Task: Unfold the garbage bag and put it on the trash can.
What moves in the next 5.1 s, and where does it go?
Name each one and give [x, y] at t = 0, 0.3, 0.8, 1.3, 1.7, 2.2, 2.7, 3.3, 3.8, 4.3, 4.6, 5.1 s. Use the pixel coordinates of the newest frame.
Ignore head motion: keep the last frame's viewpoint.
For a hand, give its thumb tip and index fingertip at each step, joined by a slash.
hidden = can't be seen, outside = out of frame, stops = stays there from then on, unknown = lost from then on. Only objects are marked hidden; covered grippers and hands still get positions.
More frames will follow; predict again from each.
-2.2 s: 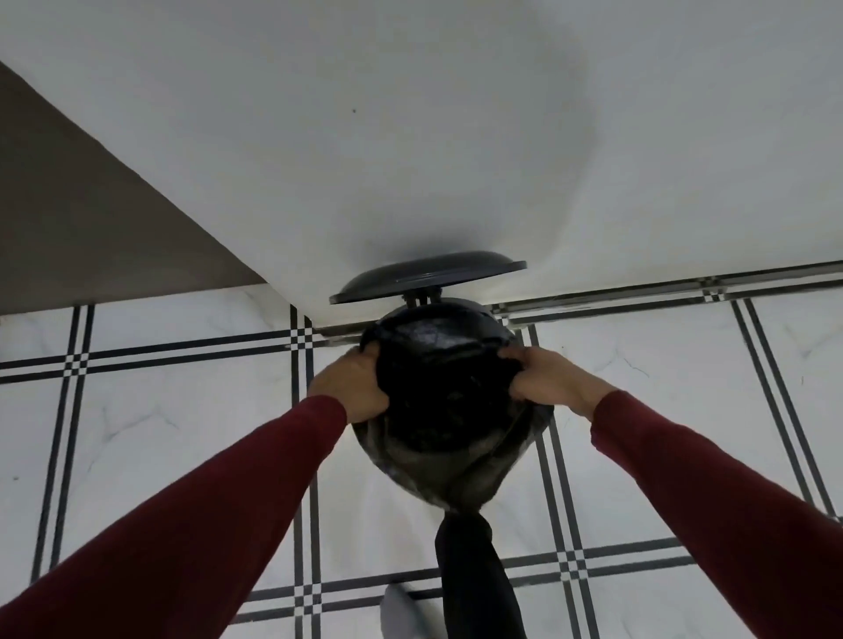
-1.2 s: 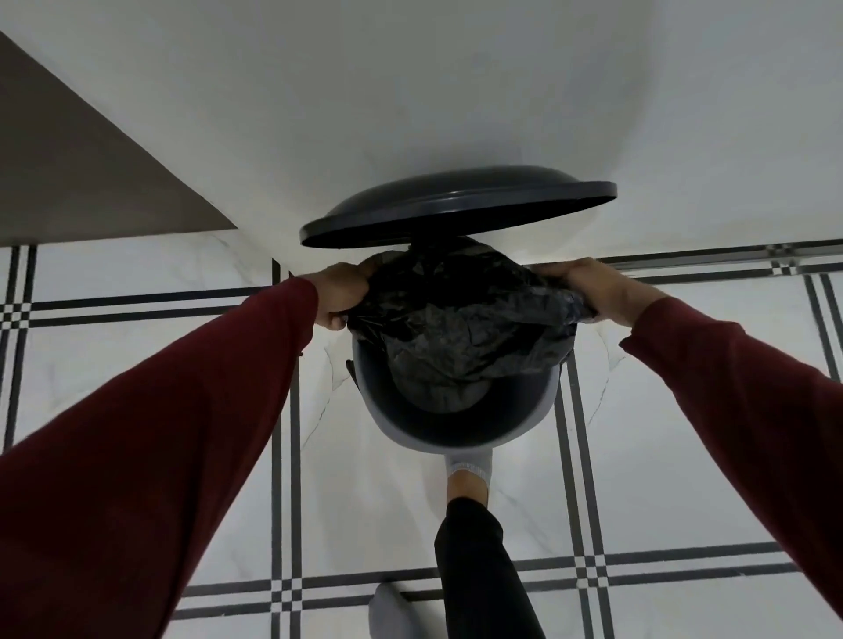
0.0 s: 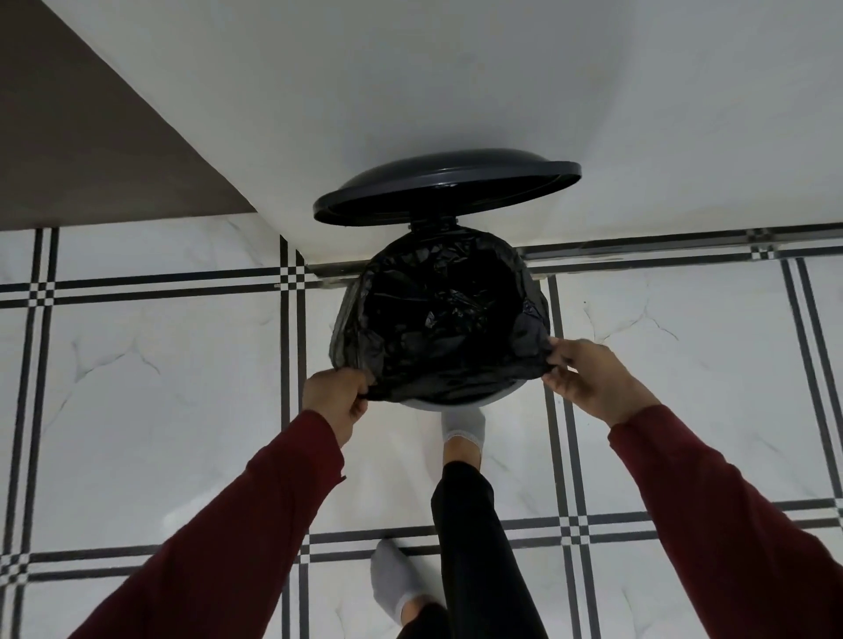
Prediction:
black garbage bag: [443, 316] [451, 319] [450, 318] [449, 322] [450, 321] [447, 320] [444, 322] [460, 313] [448, 314] stops
left hand: [362, 392]/[364, 380] [377, 400]/[379, 388] [389, 402]/[392, 392] [385, 406]/[390, 398] [388, 383]/[400, 369] [366, 373]/[395, 367] [339, 336]/[335, 340] [367, 321]/[357, 319] [348, 322]/[348, 322] [387, 257]/[380, 245] [389, 237]/[392, 248] [364, 242]/[372, 265]
right hand: [548, 361]/[537, 344] [546, 371]/[540, 353] [530, 386]/[520, 371] [535, 377]/[522, 370] [533, 360]/[518, 350] [536, 364]/[520, 359] [484, 320]/[468, 309] [425, 345]/[437, 326] [431, 337]/[432, 336] [479, 240]/[479, 238] [470, 228]/[471, 239] [509, 220]/[501, 235]

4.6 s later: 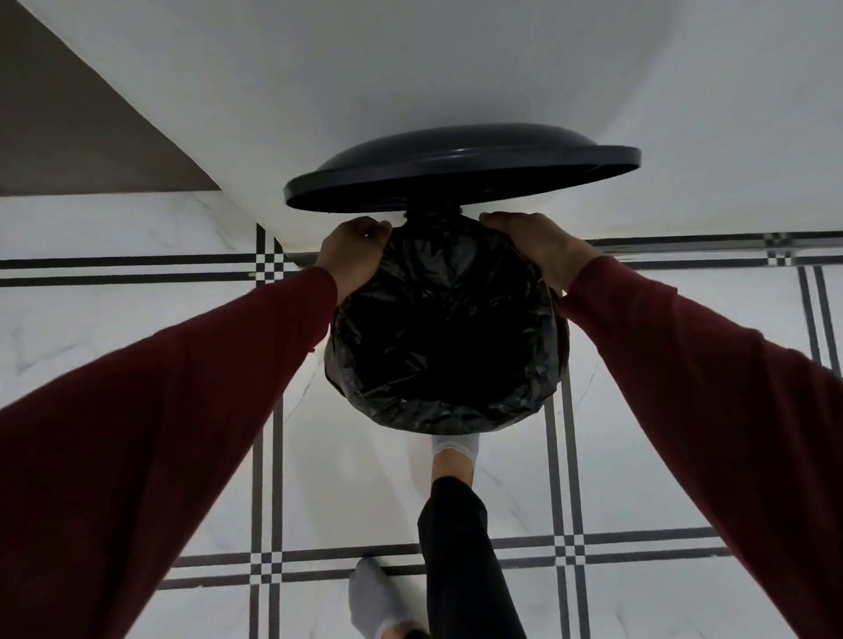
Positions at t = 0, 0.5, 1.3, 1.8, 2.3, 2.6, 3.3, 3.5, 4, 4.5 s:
left hand: [380, 227]/[383, 239] [350, 231]/[359, 258] [346, 276]/[354, 288] [310, 326]/[319, 329] [368, 377]/[383, 373] [355, 374]/[386, 375] [374, 398]/[389, 392] [392, 399]/[394, 400] [357, 368]/[375, 369] [344, 363]/[373, 365]
right hand: [476, 220]/[476, 233] [521, 213]/[510, 230] [522, 245]/[510, 261] [583, 290]/[567, 290] [556, 350]/[537, 351] [546, 355]/[527, 354] [534, 423]/[526, 385] [525, 404]/[521, 373] [534, 374]/[529, 370] [563, 353]/[536, 358]

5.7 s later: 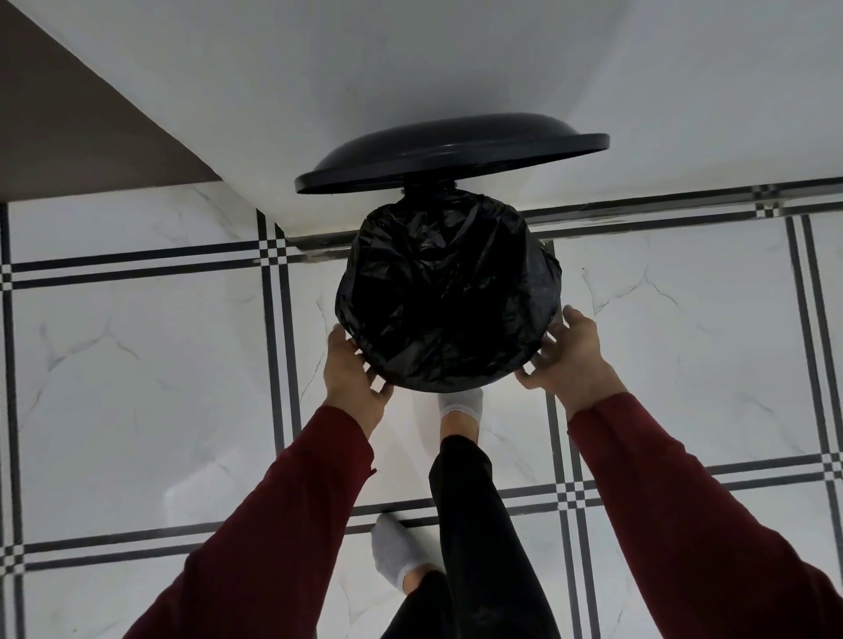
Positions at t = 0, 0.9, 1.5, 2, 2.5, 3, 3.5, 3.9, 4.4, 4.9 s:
left hand: [344, 326]/[371, 331] [353, 317]/[372, 315] [333, 240]/[339, 258] [347, 240]/[366, 254] [345, 235]/[367, 244] [307, 250]/[308, 267] [350, 338]/[378, 330] [347, 348]/[379, 346] [354, 347]/[387, 343] [367, 350]/[401, 350]
right hand: [562, 310]/[533, 311] [554, 282]/[512, 293] [536, 224]/[529, 245] [513, 216]/[501, 233] [509, 215]/[501, 232] [576, 235]/[554, 250] [547, 299]/[518, 296] [550, 314]/[531, 316] [549, 332]/[526, 322] [546, 328]/[513, 325]

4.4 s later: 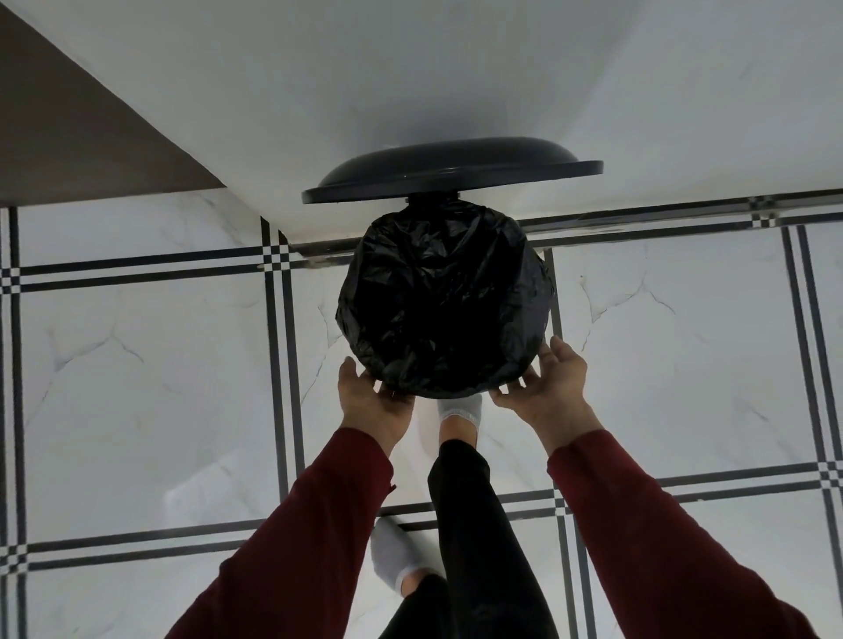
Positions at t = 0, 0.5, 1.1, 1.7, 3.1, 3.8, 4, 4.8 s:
left hand: [356, 353]/[388, 349] [368, 356]/[401, 356] [346, 336]/[374, 328] [365, 329]/[380, 317] [355, 330]/[366, 331] [348, 276]/[369, 288] [355, 273]/[363, 281] [385, 268]/[374, 254]
right hand: [547, 340]/[524, 330] [544, 336]/[512, 333] [539, 299]/[517, 306] [534, 309]/[535, 307] [550, 317]/[526, 322] [519, 219]/[502, 239] [517, 219]/[497, 239] [436, 283]/[431, 270]

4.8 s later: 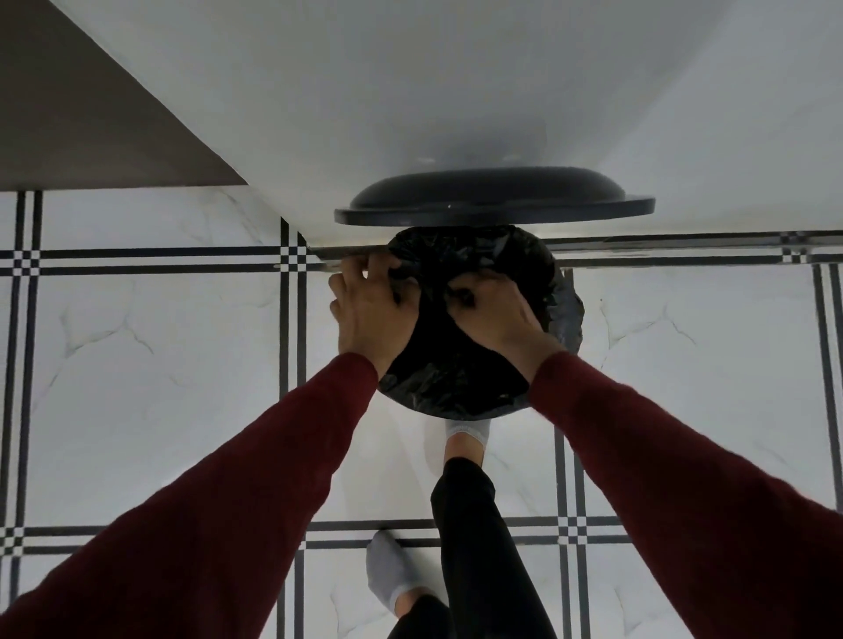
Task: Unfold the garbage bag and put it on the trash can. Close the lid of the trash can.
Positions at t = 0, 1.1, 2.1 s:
dark gray trash can lid: [493, 198] [493, 198] [474, 337]
left hand: [407, 283]/[396, 268] [353, 253]/[324, 206] [462, 400]/[454, 334]
right hand: [456, 301]/[451, 286] [652, 242]/[667, 214] [524, 415]/[527, 370]

